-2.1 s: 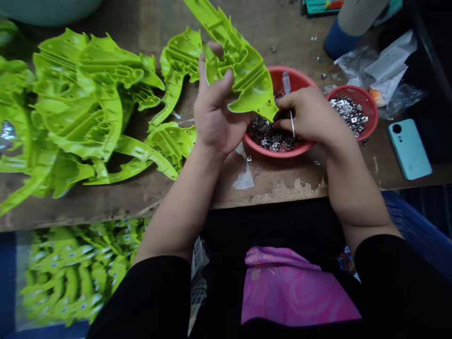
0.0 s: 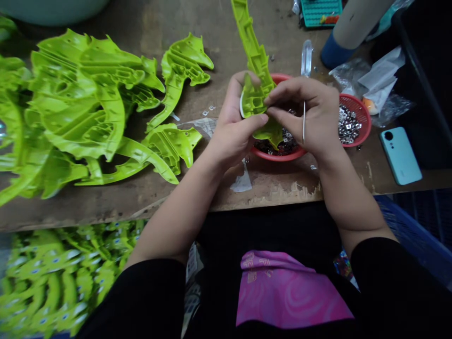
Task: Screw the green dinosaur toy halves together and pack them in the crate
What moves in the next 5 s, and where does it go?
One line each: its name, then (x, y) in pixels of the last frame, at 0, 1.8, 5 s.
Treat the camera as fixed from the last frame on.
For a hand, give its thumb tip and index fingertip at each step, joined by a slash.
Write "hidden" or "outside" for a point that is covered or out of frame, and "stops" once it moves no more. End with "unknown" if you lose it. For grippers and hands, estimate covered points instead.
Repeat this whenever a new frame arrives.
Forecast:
green dinosaur toy half: (260, 89) (266, 87) (273, 144)
left hand: (276, 118)/(255, 86) (281, 120)/(260, 93) (269, 152)/(295, 127)
right hand: (261, 115)/(268, 104) (270, 94)/(291, 107) unknown

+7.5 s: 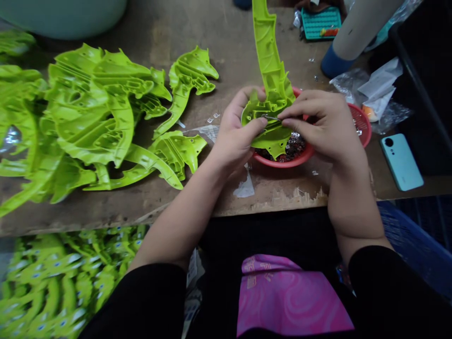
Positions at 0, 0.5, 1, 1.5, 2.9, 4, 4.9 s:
clear-handled screwdriver: hidden (294, 118) (296, 109) (288, 117) (344, 90) (309, 125) (445, 187)
green dinosaur toy half: (272, 105) (275, 110) (274, 109) (273, 113) (268, 110) (265, 97) outside
green dinosaur toy half: (174, 153) (174, 153) (174, 153) (174, 153) (174, 153) (174, 153) (139, 165)
left hand: (275, 121)/(262, 101) (275, 123)/(263, 108) (273, 122)/(262, 97) (280, 118)/(264, 104) (279, 125)/(266, 98) (285, 120)/(268, 107) (214, 154)/(201, 147)
right hand: (279, 121)/(276, 123) (275, 123)/(299, 117) (286, 105)/(302, 112) (275, 115)/(294, 118) (282, 77)/(280, 110) (262, 112)/(265, 116) (416, 185)/(420, 191)

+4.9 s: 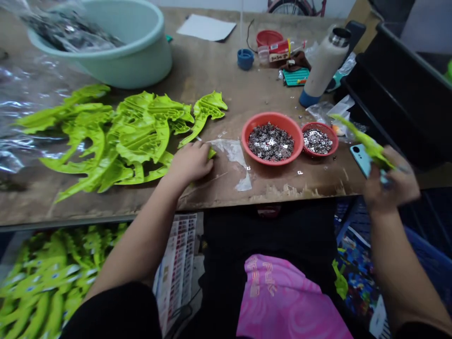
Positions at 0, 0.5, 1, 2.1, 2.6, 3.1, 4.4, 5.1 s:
clear-handled screwdriver: (387, 171) (359, 163) (323, 153) (283, 126) (279, 137) (273, 139) (289, 131) (320, 142)
green dinosaur toy half: (369, 146) (339, 269) hidden hidden hidden hidden hidden hidden
green dinosaur toy half: (169, 162) (241, 167) (277, 138) hidden (252, 113) (250, 114) (249, 115) (242, 113)
left hand: (220, 161)/(211, 155) (248, 193)/(267, 182) (277, 165)/(267, 126) unknown

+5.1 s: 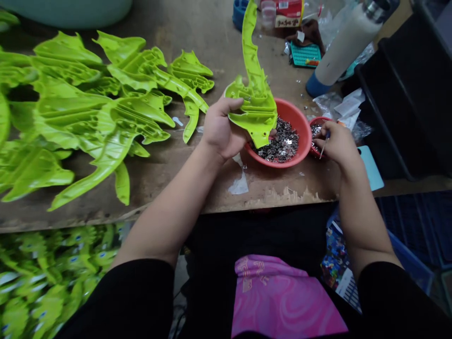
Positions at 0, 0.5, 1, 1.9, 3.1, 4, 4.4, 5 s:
clear-handled screwdriver: (326, 141) (353, 134) (340, 120) hidden (286, 112) (294, 117) (287, 121) (321, 107)
green dinosaur toy half: (256, 102) (264, 110) (272, 129) (269, 138) (271, 113) (275, 114) (278, 116) (273, 117)
left hand: (248, 99)/(261, 91) (252, 102)/(263, 97) (264, 123)/(284, 110) (264, 134)/(285, 130) (271, 109)/(259, 99) (279, 103)/(265, 90) (283, 117)/(268, 105) (275, 125)/(270, 106)
right hand: (320, 143)/(326, 137) (327, 129)/(348, 124) (294, 117)/(329, 112) unknown

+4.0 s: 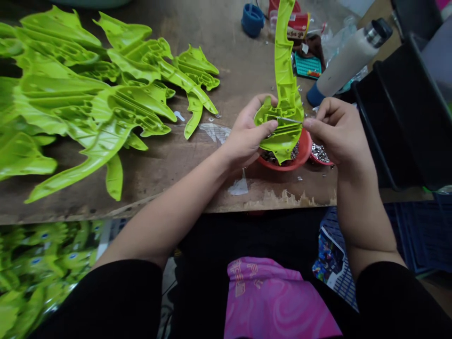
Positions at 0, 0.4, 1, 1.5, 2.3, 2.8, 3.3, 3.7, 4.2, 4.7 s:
clear-handled screwdriver: (300, 122) (292, 125) (329, 115) (337, 115) (344, 183) (346, 200) (347, 218) (348, 234) (290, 143) (317, 122)
green dinosaur toy half: (282, 118) (286, 120) (280, 120) (281, 121) (318, 167) (321, 239) (322, 278) (322, 278) (322, 278) hidden
green dinosaur toy half: (145, 57) (145, 57) (145, 57) (145, 57) (145, 57) (160, 62) (180, 54) (352, 272) (258, 88) (271, 97)
left hand: (289, 108)/(273, 94) (292, 121)/(276, 109) (282, 128)/(278, 110) (282, 128)/(274, 114) (316, 177)/(310, 165) (202, 107)/(214, 95) (195, 77)/(207, 65) unknown
right hand: (294, 121)/(317, 124) (284, 124)/(309, 123) (296, 91)/(282, 122) (305, 94)/(289, 120) (311, 179)/(334, 166) unknown

